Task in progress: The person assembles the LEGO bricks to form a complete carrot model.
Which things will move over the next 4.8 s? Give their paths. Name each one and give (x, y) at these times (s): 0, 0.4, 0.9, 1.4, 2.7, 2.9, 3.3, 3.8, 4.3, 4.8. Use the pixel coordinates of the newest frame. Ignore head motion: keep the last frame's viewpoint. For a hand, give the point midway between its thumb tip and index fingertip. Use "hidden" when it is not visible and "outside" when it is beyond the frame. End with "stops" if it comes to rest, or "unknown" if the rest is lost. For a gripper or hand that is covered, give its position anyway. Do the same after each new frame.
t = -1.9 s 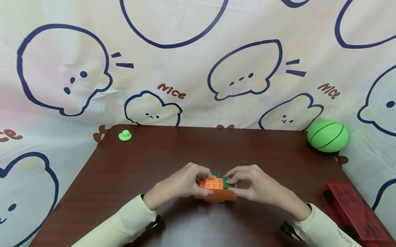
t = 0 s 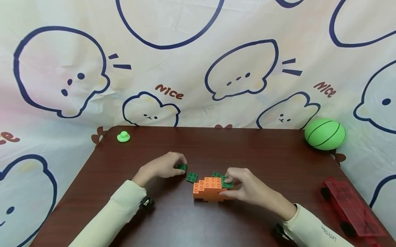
green square LEGO brick: (181, 167) (203, 174) (203, 181) stops
green square LEGO brick: hidden hidden hidden hidden (225, 172) (225, 172) (228, 172) (218, 173) (216, 179) (216, 180)
left hand: (183, 168) (204, 177) (205, 184) (206, 185) (205, 188) (205, 188) (204, 188) stops
right hand: (221, 191) (221, 191) (220, 191) (220, 191) (216, 178) (218, 177) (220, 178) (212, 177) (209, 185) (209, 187)

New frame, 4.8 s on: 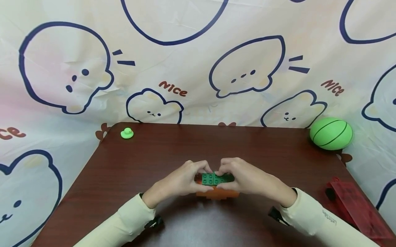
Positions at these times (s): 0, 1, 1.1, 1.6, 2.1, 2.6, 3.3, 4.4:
green square LEGO brick: (218, 173) (218, 173) (218, 173) (218, 173) (218, 175) (234, 167) (234, 179) (237, 179)
left hand: (209, 183) (193, 175) (191, 175) (204, 177) (207, 186) (213, 183) (213, 184) (199, 166)
right hand: (212, 185) (216, 188) (215, 188) (216, 177) (212, 178) (226, 170) (225, 184) (218, 185)

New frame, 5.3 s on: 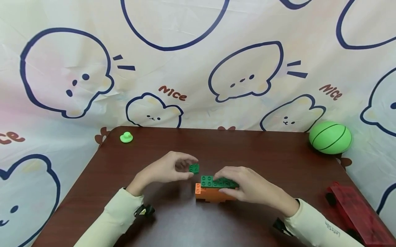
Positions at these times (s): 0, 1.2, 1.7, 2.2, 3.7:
orange LEGO carrot body: (214, 194) (214, 194) (215, 194) (217, 194) (218, 173)
green square LEGO brick: (229, 183) (227, 185) (228, 185) (227, 182) (226, 155)
green square LEGO brick: (207, 181) (208, 181) (209, 181) (210, 182) (208, 154)
green square LEGO brick: (218, 183) (217, 183) (217, 183) (219, 182) (217, 154)
green square LEGO brick: (236, 185) (234, 185) (235, 185) (236, 181) (232, 152)
green square LEGO brick: (194, 169) (201, 181) (201, 180) (202, 180) (202, 153)
left hand: (192, 171) (201, 186) (202, 185) (195, 196) (201, 173)
right hand: (213, 188) (212, 188) (212, 189) (224, 191) (224, 172)

